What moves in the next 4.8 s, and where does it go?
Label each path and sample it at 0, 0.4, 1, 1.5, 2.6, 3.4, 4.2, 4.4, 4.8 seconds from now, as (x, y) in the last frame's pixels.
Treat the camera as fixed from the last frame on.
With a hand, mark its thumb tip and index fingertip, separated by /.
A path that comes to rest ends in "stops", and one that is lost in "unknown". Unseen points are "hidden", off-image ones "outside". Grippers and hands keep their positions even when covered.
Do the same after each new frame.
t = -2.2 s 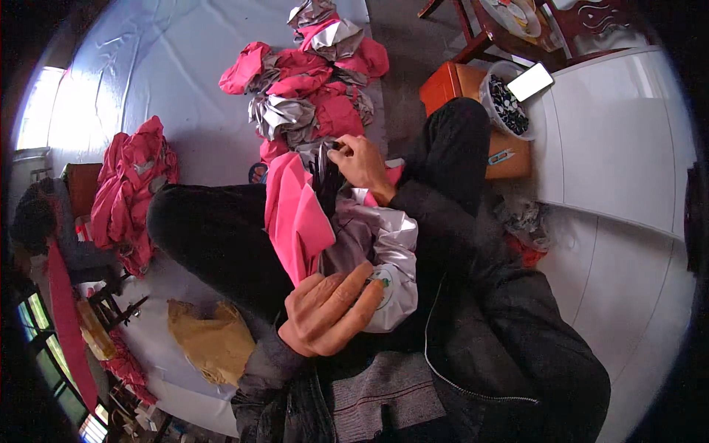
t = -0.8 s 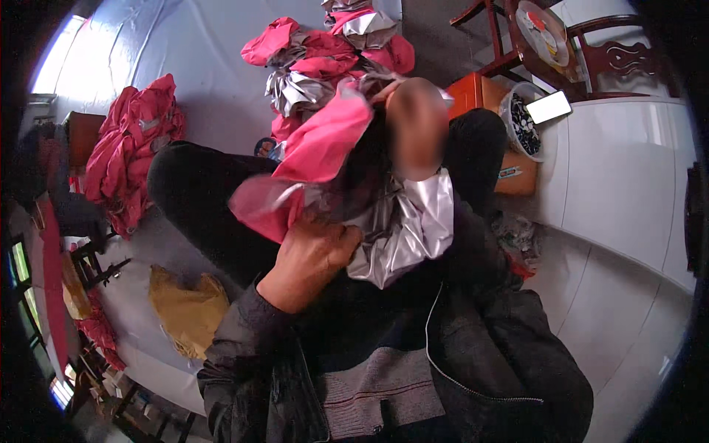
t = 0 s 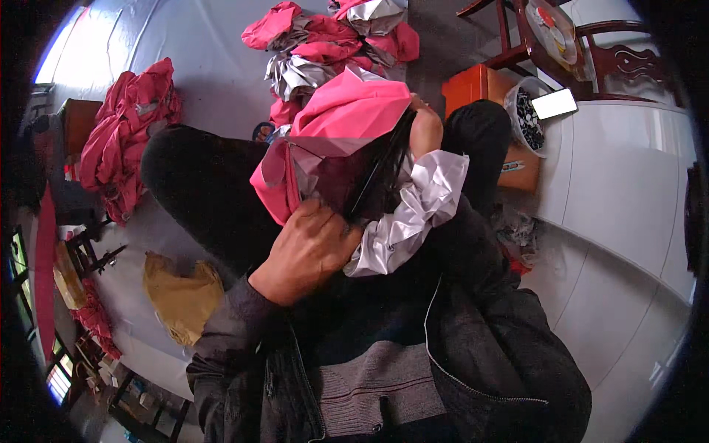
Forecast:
pink and silver umbrella: (354, 166) (348, 177) (361, 177) (348, 179) (344, 168) (340, 159) (337, 165) (337, 165) (335, 153)
left hand: (337, 254)/(356, 230) (334, 258)/(351, 237) (331, 250)/(345, 232) (336, 251)/(352, 234) (336, 234)/(347, 222) (336, 220)/(345, 201) (344, 225)/(355, 200) (344, 227)/(357, 201) (345, 221)/(351, 184)
right hand: (405, 94)/(401, 99) (401, 135)/(402, 139) (385, 123)/(388, 128) (385, 112)/(388, 118) (384, 97)/(379, 102) (353, 87)/(353, 97) (334, 92)/(336, 98) (335, 93)/(336, 101) (377, 79)/(371, 84)

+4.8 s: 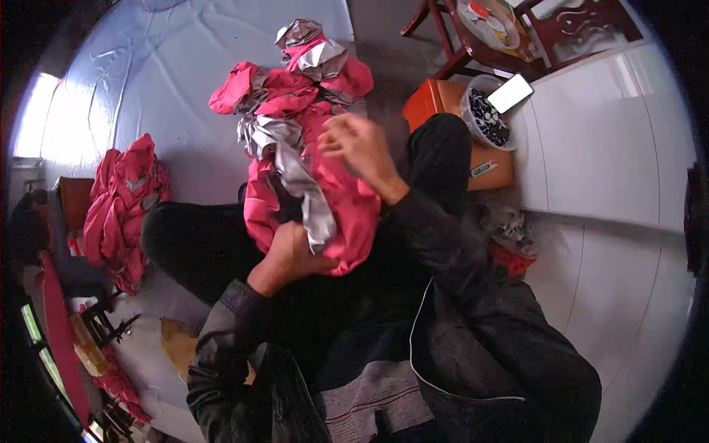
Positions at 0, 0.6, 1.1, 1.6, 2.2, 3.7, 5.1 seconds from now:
pink and silver umbrella: (312, 199) (284, 187) (289, 194) (287, 194) (283, 186) stops
left hand: (333, 260)/(332, 225) (303, 196)/(284, 171) (303, 204)/(287, 177) (300, 203)/(290, 177) (308, 199)/(299, 182) (307, 197)/(300, 202) (311, 199)/(304, 209)
right hand: (335, 124)/(332, 129) (314, 194)/(314, 175) (333, 171)/(333, 161) (341, 157)/(335, 144) (311, 189)/(309, 182) (336, 202)/(336, 193) (334, 202)/(346, 194)

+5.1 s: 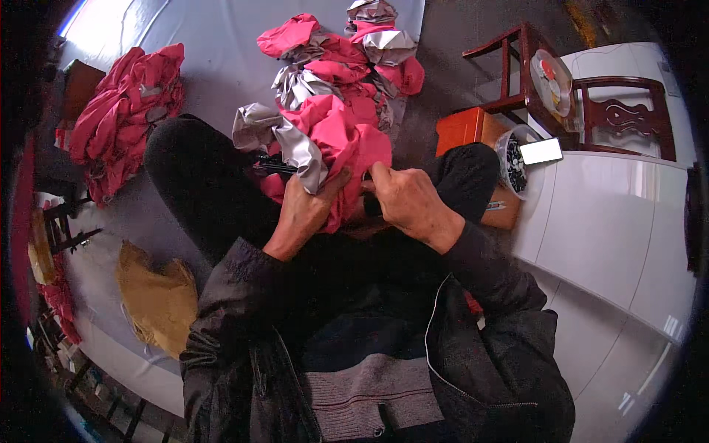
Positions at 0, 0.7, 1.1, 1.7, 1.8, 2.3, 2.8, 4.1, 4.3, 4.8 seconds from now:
left hand: (345, 173)/(331, 181) (349, 183)/(331, 191) (359, 189)/(341, 189) (344, 189)/(332, 186) (339, 189)/(331, 185) stops
right hand: (367, 185)/(381, 181) (368, 189)/(375, 194) (384, 190)/(387, 182) (375, 199)/(379, 195) (367, 196)/(375, 199) (369, 189)/(363, 213) (371, 186)/(368, 200) (361, 188)/(368, 202) (365, 200)/(376, 194) (358, 204)/(365, 211)

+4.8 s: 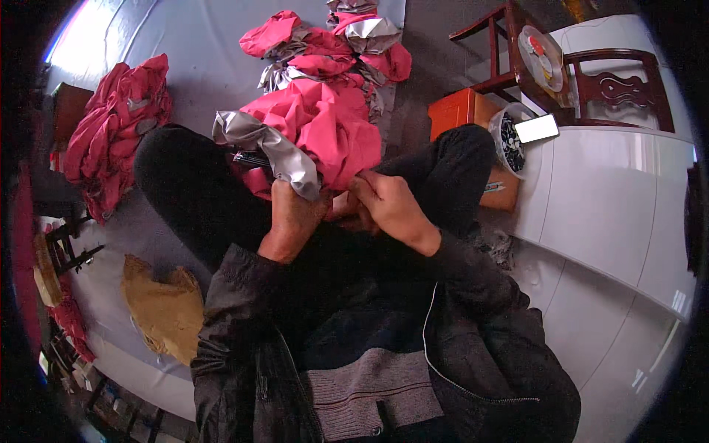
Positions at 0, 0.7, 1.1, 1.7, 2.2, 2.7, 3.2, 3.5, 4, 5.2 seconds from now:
right hand: (348, 196)/(356, 202) (353, 186)/(366, 184) (347, 201)/(353, 204) (347, 194)/(357, 202) (341, 196)/(354, 193) (346, 197)/(357, 187) (352, 187)/(360, 184) (350, 189)/(355, 188) (352, 187)/(356, 181) (354, 188)/(362, 185)

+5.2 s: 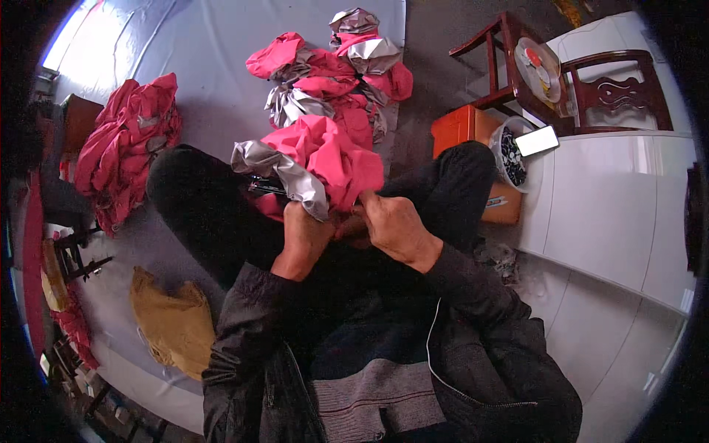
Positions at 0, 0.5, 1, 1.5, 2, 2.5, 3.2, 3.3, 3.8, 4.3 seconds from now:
pink and silver umbrella: (312, 166) (310, 163) (311, 163) (314, 163) (341, 171) (354, 173) (367, 167) (372, 168) (387, 169) (392, 156)
left hand: (339, 207)/(326, 200) (338, 213)/(323, 202) (330, 210)/(323, 205) (331, 202)/(322, 197) (348, 201)/(340, 178) (319, 189)/(314, 176) (257, 168)/(270, 164) (261, 167)/(276, 164) (298, 177)/(297, 176) (266, 164)/(275, 162)
right hand: (359, 208)/(367, 206) (353, 203)/(357, 224) (354, 207)/(363, 209) (358, 197)/(363, 198) (342, 197)/(358, 176) (392, 170)/(409, 158) (437, 150)/(448, 140) (444, 150)/(455, 141) (453, 155)/(460, 144) (488, 147)/(494, 135)

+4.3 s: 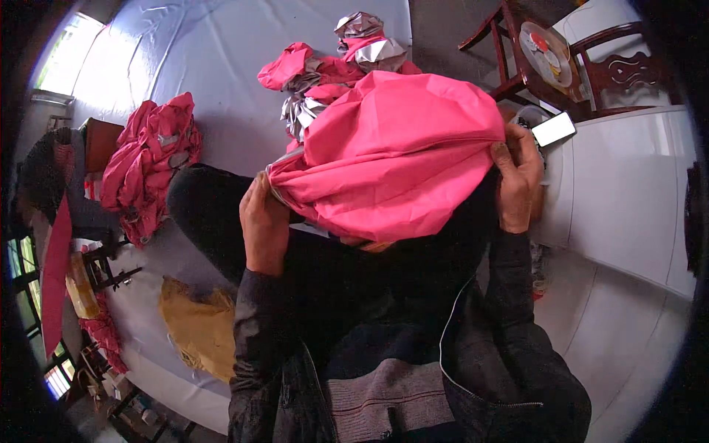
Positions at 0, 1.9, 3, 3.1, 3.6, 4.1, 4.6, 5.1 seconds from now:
pink and silver umbrella: (388, 157) (149, 216) (122, 182) stops
pink and silver umbrella: hidden (338, 170) (338, 170) (338, 170) (338, 170) (330, 166) (323, 152) (333, 149)
left hand: (276, 175)/(285, 172) (183, 255)/(172, 254) (147, 165)/(142, 153) (186, 149)/(185, 134) (278, 166)/(274, 157) (278, 162)/(276, 155) (281, 164)/(278, 157) (362, 201)/(350, 190)
right hand: (492, 139)/(498, 126) (402, 173)/(397, 172) (395, 185)/(392, 185) (388, 185)/(385, 186) (381, 177)/(383, 173) (354, 170)/(355, 168) (356, 153)/(353, 149) (382, 140)/(380, 133)

